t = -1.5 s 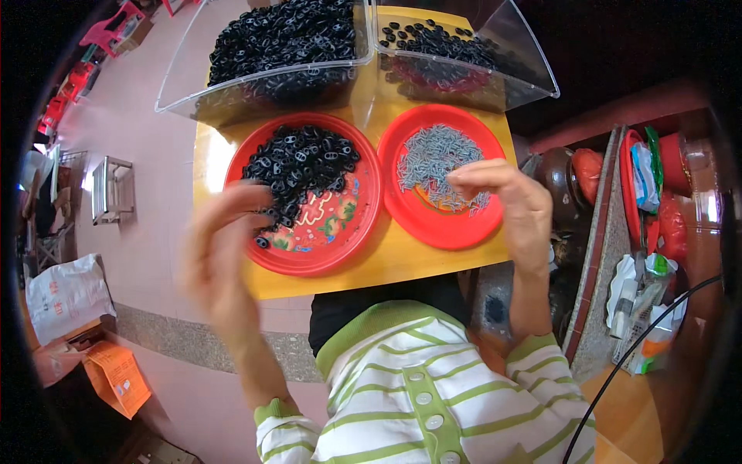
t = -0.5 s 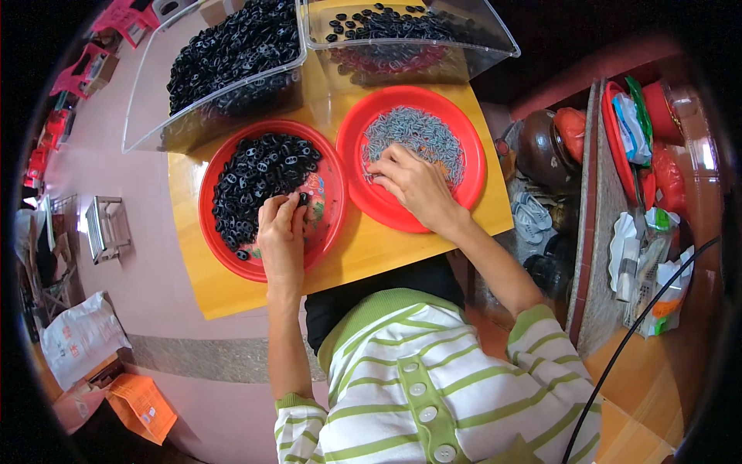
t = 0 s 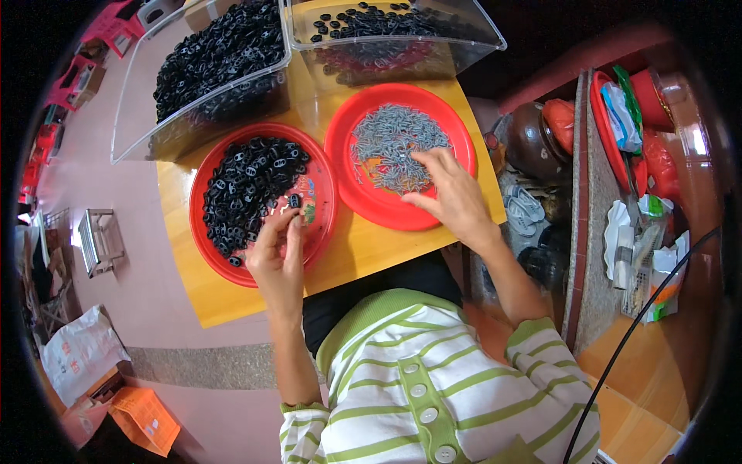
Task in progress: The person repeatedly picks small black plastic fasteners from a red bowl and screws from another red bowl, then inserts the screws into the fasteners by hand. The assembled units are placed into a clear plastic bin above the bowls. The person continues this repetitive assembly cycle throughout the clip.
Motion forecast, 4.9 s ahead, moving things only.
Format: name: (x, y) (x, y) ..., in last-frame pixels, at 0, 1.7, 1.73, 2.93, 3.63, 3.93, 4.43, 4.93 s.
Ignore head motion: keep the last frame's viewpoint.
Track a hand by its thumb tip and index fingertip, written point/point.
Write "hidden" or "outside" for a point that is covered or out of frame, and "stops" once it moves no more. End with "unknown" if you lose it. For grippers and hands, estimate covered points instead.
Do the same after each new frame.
black oval plastic fastener half: hidden (356, 244) (357, 244) (330, 250) (302, 241) (298, 239) (296, 239) (281, 236)
black oval plastic fastener half: (294, 201) (294, 201) (294, 201) (294, 201) (294, 201) (296, 201) (289, 196) (292, 220)
small silver screw: hidden (379, 207) (378, 207) (334, 246) hidden hidden hidden hidden
left hand: (296, 223)/(295, 212) (355, 250)/(356, 237) (355, 249)/(355, 236) (326, 257)/(334, 246) (302, 247)/(306, 239) (296, 245)/(300, 236) (294, 244)/(299, 236) (279, 242)/(285, 233)
right hand: (415, 183)/(421, 158) (386, 210)/(384, 200) (386, 211)/(383, 202) (344, 245)/(339, 241) (314, 215)/(312, 205) (304, 211)/(302, 193) (299, 202)/(292, 188) (303, 217)/(294, 209)

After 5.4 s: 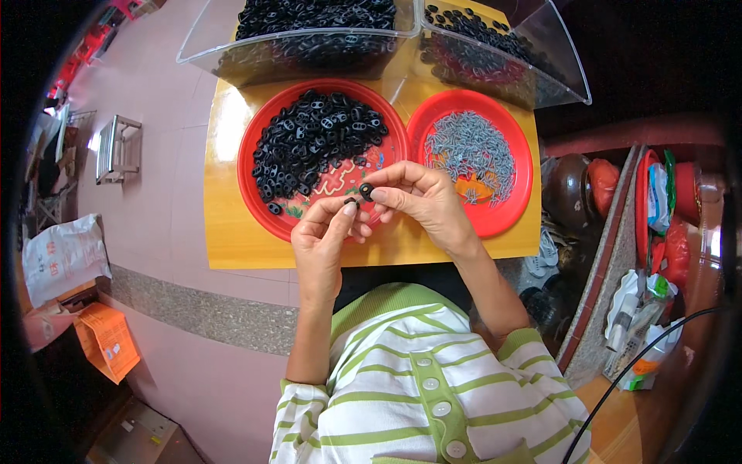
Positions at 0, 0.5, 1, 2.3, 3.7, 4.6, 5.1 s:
black oval plastic fastener half: (351, 202) (354, 199) (358, 201) (380, 209) hidden hidden hidden
black oval plastic fastener half: (365, 190) (364, 192) (363, 196) (383, 206) hidden hidden hidden
left hand: (348, 205)/(356, 200) (351, 205)/(358, 196) (358, 207)/(365, 199) (369, 212)/(371, 198) (357, 170)/(356, 165) (374, 196)/(375, 189) (373, 195)/(375, 190)
right hand: (380, 193)/(369, 181) (377, 195)/(367, 184) (377, 200)/(368, 192) (383, 219)/(386, 207) (435, 189)/(436, 180) (450, 178)/(451, 176) (438, 180)/(438, 175)

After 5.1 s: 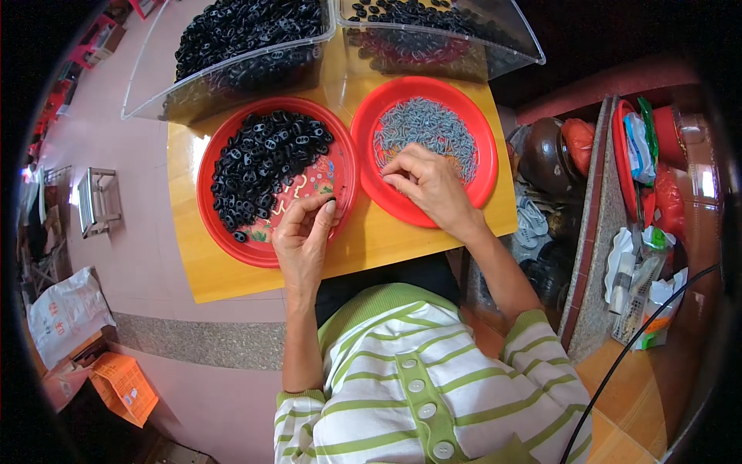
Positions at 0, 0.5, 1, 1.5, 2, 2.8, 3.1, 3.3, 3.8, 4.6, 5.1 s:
black oval plastic fastener half: (332, 201) (333, 200) (324, 201) (331, 215) (329, 217) (320, 201) (316, 201) (310, 200) (317, 202) (313, 200) (304, 211)
black oval plastic fastener half: hidden hidden hidden hidden hidden hidden hidden hidden hidden (306, 153) (323, 199)
small silver screw: hidden hidden (371, 181) (338, 211) (334, 215) (324, 201) hidden hidden hidden hidden hidden
left hand: (329, 205)/(330, 199) (330, 205)/(332, 198) (321, 208)/(324, 192) (323, 223)/(331, 211) (324, 223)/(333, 215) (316, 209)/(322, 202) (313, 206)/(318, 202) (308, 205)/(313, 201) (313, 207)/(318, 203) (309, 205)/(314, 200) (300, 216)/(304, 209)
right hand: (393, 177)/(393, 171) (389, 173)/(393, 168) (384, 184)/(377, 179) (351, 214)/(343, 207) (345, 218)/(339, 212) (334, 204)/(330, 198) (330, 197)/(324, 194) (320, 146)/(320, 132) (310, 150)/(315, 138) (306, 162)/(310, 150) (333, 203)/(317, 186)

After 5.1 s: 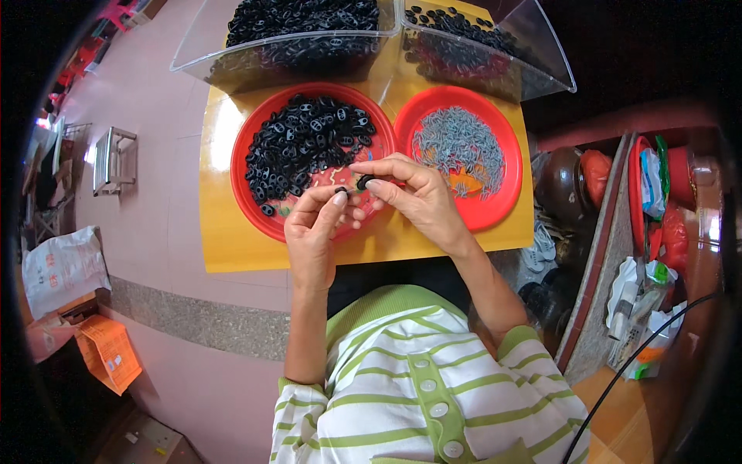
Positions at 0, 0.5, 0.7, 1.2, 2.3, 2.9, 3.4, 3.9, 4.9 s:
black oval plastic fastener half: (342, 191) (342, 196) (343, 196) (343, 197) (349, 185) (351, 188) (358, 193) (367, 215) hidden
black oval plastic fastener half: (364, 182) (361, 196) (361, 196) (359, 195) (354, 183) (354, 185) (358, 191) (368, 214) hidden
left hand: (337, 196)/(342, 190) (341, 202)/(345, 198) (340, 202)/(345, 200) (340, 202)/(346, 198) (340, 191)/(348, 187) (337, 191)/(342, 189) (344, 198)/(345, 176) (361, 220)/(358, 208) (351, 165)/(349, 157)
right hand: (373, 187)/(360, 169) (372, 198)/(362, 187) (370, 199)/(360, 185) (369, 198)/(359, 185) (362, 193)/(358, 175) (360, 201)/(363, 175) (366, 209)/(369, 185) (374, 228)/(375, 207) (432, 153)/(435, 151)

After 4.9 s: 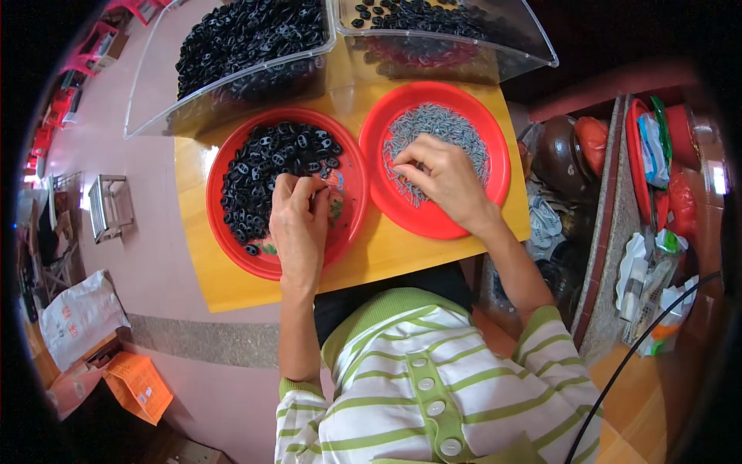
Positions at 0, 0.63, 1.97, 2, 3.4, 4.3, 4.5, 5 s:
black oval plastic fastener half: hidden (341, 226) (339, 230) (340, 230) (387, 211) hidden hidden (368, 220)
small silver screw: hidden hidden (410, 170) (411, 171) (419, 185) (417, 195) (424, 191) (394, 208)
left hand: (323, 191)/(318, 184) (339, 233)/(339, 219) (336, 235)/(335, 221) (336, 235)/(336, 221) (388, 219)/(389, 204) (408, 202)/(406, 201) (403, 202)/(402, 195) (367, 224)/(374, 208)
right hand: (404, 164)/(407, 160) (399, 178)/(403, 172) (424, 172)/(418, 168) (425, 172)/(419, 169) (432, 186)/(422, 182) (430, 197)/(424, 195) (435, 193)/(429, 190) (407, 210)/(404, 207)

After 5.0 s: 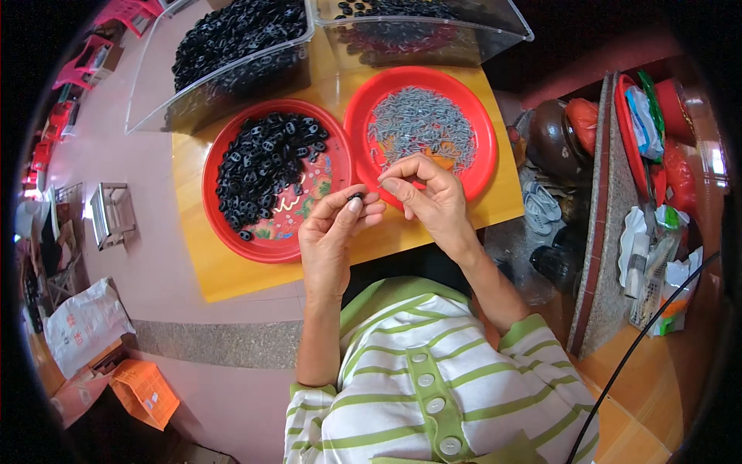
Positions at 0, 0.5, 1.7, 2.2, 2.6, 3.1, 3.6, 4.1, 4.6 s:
black oval plastic fastener half: (355, 197) (320, 217) (314, 224) (310, 203) (310, 205) (308, 203) (307, 203) (300, 207) (306, 210)
small silver screw: (378, 182) (319, 209) (314, 221) hidden hidden hidden hidden hidden hidden
left hand: (353, 201)/(360, 186) (317, 222)/(319, 210) (314, 229)/(321, 220) (306, 209)/(312, 201) (308, 211)/(314, 201) (304, 208)/(311, 199) (303, 208)/(310, 198) (296, 212)/(302, 201) (301, 215)/(307, 206)
right hand: (391, 183)/(388, 181) (331, 206)/(328, 201) (323, 224)/(322, 220) (316, 152)/(313, 143) (309, 155)/(312, 146) (311, 161)/(310, 151) (310, 157)/(313, 149) (338, 193)/(339, 177) (336, 198)/(320, 189)

